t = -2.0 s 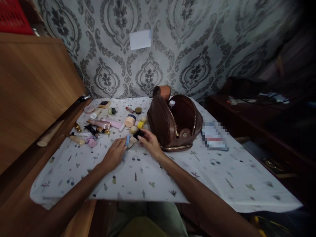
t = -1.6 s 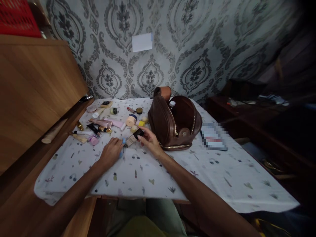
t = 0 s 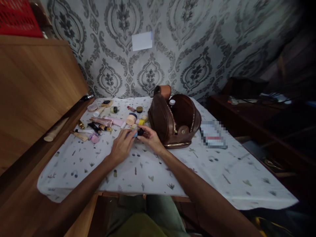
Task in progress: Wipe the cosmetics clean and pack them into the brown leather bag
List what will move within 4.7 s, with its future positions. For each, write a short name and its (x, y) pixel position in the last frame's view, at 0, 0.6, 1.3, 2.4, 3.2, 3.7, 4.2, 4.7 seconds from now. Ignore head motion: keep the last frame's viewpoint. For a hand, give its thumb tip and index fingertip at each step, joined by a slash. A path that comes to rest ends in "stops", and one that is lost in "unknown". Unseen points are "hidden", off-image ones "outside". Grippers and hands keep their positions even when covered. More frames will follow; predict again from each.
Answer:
blue cleaning cloth: (133, 134) (122, 146) (134, 134) (131, 145) (124, 149) (125, 148) (129, 142) (130, 145)
glass bottle with black cap: (138, 132) (135, 134) (140, 134) (139, 135) (134, 137) (136, 135) stops
left hand: (132, 138)/(136, 131) (123, 137)/(126, 133) (133, 138)/(137, 131) (131, 139)/(136, 133) (125, 140)/(128, 134) (127, 140)/(131, 133) (128, 140)/(133, 132) (129, 142)/(134, 132)
right hand: (137, 138)/(137, 127) (135, 138)/(140, 132) (136, 138)/(136, 129) (135, 139)/(140, 134) (133, 142)/(137, 134) (134, 138)/(141, 135) (134, 140)/(137, 134) (133, 142)/(136, 133)

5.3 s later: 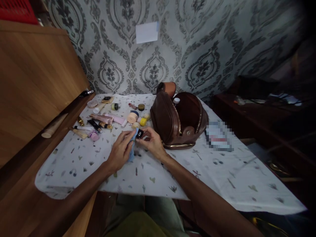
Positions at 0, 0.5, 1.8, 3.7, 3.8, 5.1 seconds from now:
blue cleaning cloth: (132, 147) (129, 148) (124, 149) hidden (136, 146) (155, 148)
glass bottle with black cap: (139, 134) (139, 133) (138, 135) (149, 129) (149, 128) (195, 98)
left hand: (131, 141)/(137, 130) (130, 138)/(133, 129) (126, 133)/(124, 142) unknown
right hand: (135, 140)/(140, 133) (137, 137)/(139, 129) (135, 142)/(135, 131) (147, 138)/(144, 127) (144, 136)/(146, 125) (195, 101)/(193, 92)

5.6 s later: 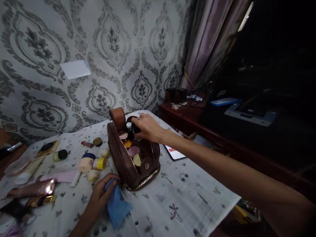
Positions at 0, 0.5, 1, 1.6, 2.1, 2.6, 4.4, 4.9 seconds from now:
right hand: (137, 134)/(134, 125) (134, 132)/(133, 127) (139, 131)/(134, 131) (140, 139)/(137, 134) (146, 146)/(141, 139) (134, 136)/(135, 132) unknown

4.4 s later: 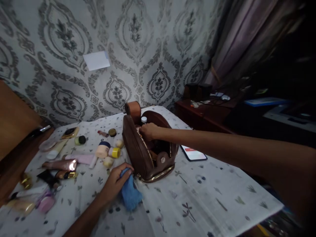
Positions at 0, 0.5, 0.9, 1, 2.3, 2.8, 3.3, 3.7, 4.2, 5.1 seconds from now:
blue cleaning cloth: (130, 191) (129, 191) (102, 170) (94, 170) (58, 183) (57, 163) (65, 185) (89, 211) (105, 182) (88, 189)
cream tube with white cap: (57, 149) (57, 149) (57, 149) (57, 149) (57, 149) (59, 147) (76, 163) (100, 189) (101, 187) (102, 183)
left hand: (132, 169)/(133, 172) (130, 169)/(133, 171) (100, 154)/(104, 154) (90, 154)/(94, 154) (45, 171)/(54, 163) (54, 146)/(53, 152) (72, 165)/(65, 164) (95, 190)/(95, 191) (106, 188)/(112, 171) (87, 181)/(92, 170)

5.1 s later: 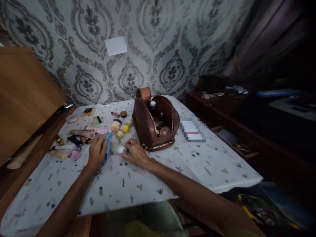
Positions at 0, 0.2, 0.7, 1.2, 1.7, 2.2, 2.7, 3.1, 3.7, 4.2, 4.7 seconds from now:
blue cleaning cloth: (108, 146) (124, 146) (111, 143) (102, 146) (117, 146) (112, 144) (111, 143) (106, 143) (122, 144) (110, 144) (121, 143)
cream tube with white cap: (117, 147) (117, 148) (117, 150) (111, 151) (120, 148) (118, 147) stops
left hand: (108, 140)/(110, 135) (122, 147)/(124, 147) (111, 139)/(111, 144) (101, 136)/(100, 145) (116, 147)/(119, 140) (114, 149)/(115, 140) (111, 145)/(112, 143) (107, 141)/(108, 141) (120, 149)/(123, 138) (109, 143)/(110, 143) (119, 150)/(122, 140)
right hand: (121, 155)/(123, 149) (122, 155)/(123, 149) (123, 156)/(121, 149) (122, 155)/(117, 147) (123, 147)/(124, 147) (123, 145)/(125, 147) (122, 148)/(121, 139) (122, 146)/(126, 143) (122, 149)/(124, 141) stops

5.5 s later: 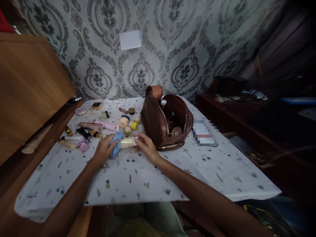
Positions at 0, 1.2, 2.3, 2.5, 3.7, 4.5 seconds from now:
blue cleaning cloth: (117, 143) (121, 143) (111, 141) (111, 144) (132, 147) (129, 138)
cream tube with white cap: (127, 142) (129, 144) (125, 138) (125, 139) (128, 126) (146, 135)
left hand: (118, 140)/(117, 142) (123, 148)/(123, 139) (115, 135)/(114, 136) (117, 137)/(115, 140) (133, 138)/(129, 138) (139, 145)/(133, 138)
right hand: (133, 139)/(133, 138) (132, 140)/(130, 142) (133, 141)/(134, 140) (134, 140)/(135, 138) (136, 141)/(138, 130) (136, 143)/(136, 131)

